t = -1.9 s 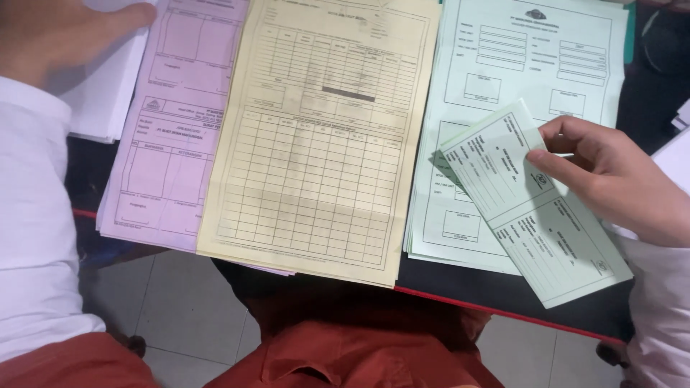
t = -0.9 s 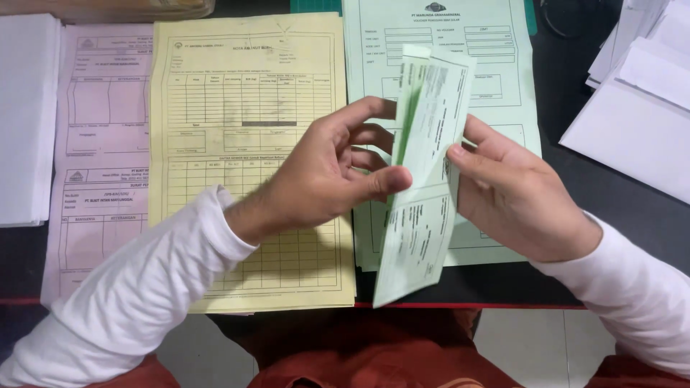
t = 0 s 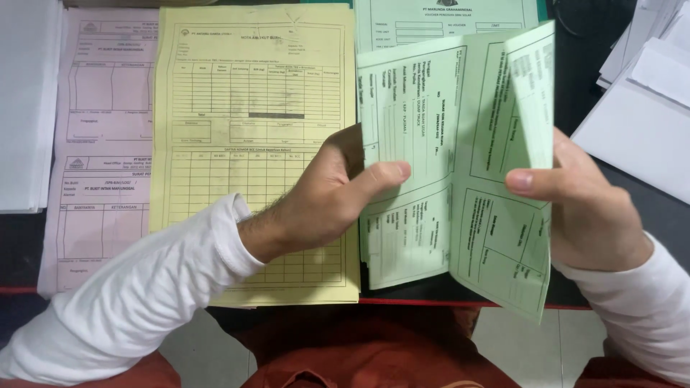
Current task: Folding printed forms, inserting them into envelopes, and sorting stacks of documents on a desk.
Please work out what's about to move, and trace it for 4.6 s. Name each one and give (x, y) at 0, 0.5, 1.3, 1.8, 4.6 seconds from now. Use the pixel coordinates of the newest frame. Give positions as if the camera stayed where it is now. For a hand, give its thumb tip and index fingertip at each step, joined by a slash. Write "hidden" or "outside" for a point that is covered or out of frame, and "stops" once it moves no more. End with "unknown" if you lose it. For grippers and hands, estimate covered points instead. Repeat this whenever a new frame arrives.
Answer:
green printed form with fold creases: (458, 172) (451, 128) (472, 138) (443, 154) (440, 121)
left hand: (407, 165)/(398, 173) (348, 116)/(360, 111) (405, 147)/(391, 131) (376, 180)/(402, 187) (419, 245)/(445, 246)
right hand: (515, 178)/(475, 134) (565, 67)/(555, 37) (522, 99)/(544, 158) (521, 106)/(488, 84) (590, 103)/(600, 5)

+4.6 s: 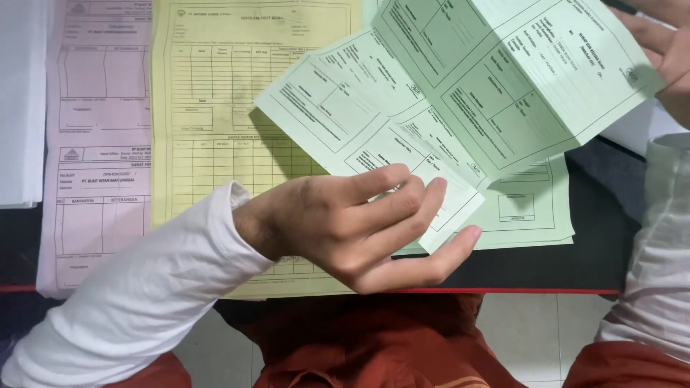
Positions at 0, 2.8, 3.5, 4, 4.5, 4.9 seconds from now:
green printed form with fold creases: (453, 102) (478, 94) (476, 96) (474, 103) (466, 102) (466, 96)
left hand: (443, 227)/(470, 228) (400, 192)/(420, 143) (411, 179)/(419, 97) (410, 175)/(416, 100) (403, 171)/(412, 98) (404, 173)/(414, 101)
right hand: (602, 83)/outside (518, 22)/outside (563, 48)/(563, 2) unknown

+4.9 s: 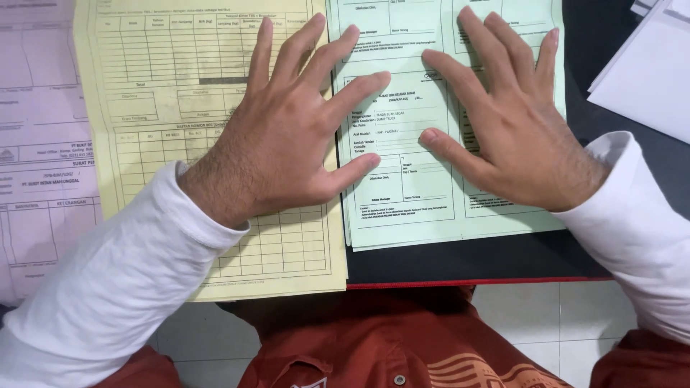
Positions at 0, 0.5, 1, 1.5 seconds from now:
left hand: (377, 165)/(385, 79) (388, 177)/(398, 25) (375, 182)/outside (367, 189)/outside
right hand: (424, 136)/(428, 57) (419, 154)/(417, 54) (459, 177)/outside (448, 187)/outside

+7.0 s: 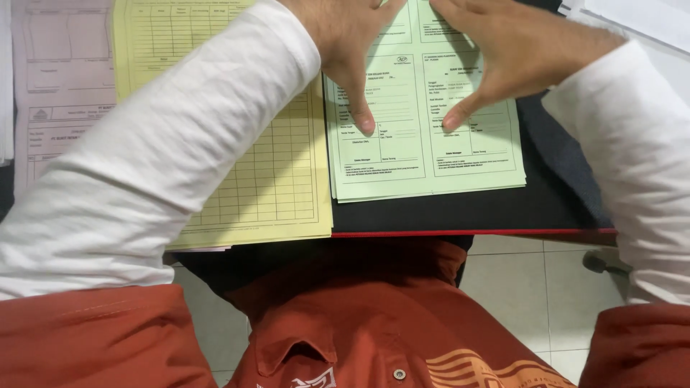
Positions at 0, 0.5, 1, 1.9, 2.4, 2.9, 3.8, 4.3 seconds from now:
white envelope: (647, 30) (647, 30) (647, 30) (636, 76) (609, 68) (580, 59) (384, 51) (392, 42)

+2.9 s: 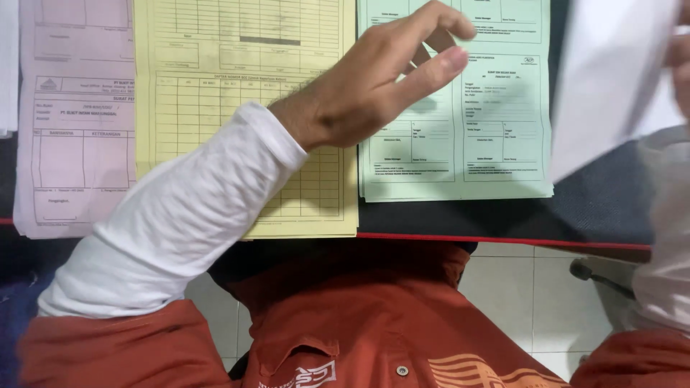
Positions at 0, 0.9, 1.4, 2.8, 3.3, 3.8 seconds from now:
white envelope: (615, 70) (450, 49) (467, 40) (472, 47) (470, 43) (473, 31)
left hand: (459, 58)/(467, 48) outside/(381, 20) outside/(397, 30) outside/(394, 33) outside/(404, 30) outside/(397, 26)
right hand: (676, 54)/(657, 34) (499, 25)/outside (495, 28)/(480, 14) (482, 49)/(481, 44) (526, 50)/(496, 36) (516, 55)/(502, 48)

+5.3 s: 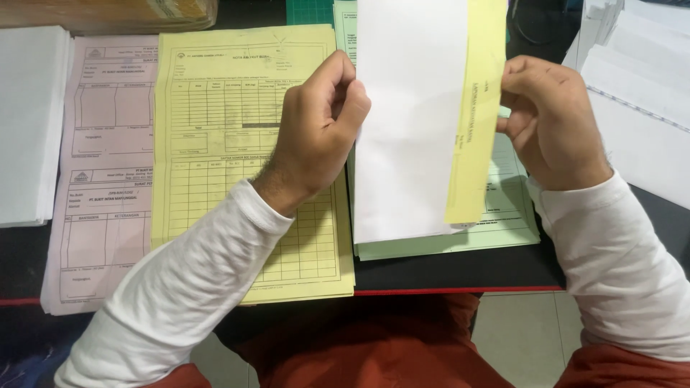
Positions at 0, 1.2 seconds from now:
folded yellow form: (477, 108) (457, 116)
right hand: (506, 77)/(496, 95) (464, 96)/(478, 52)

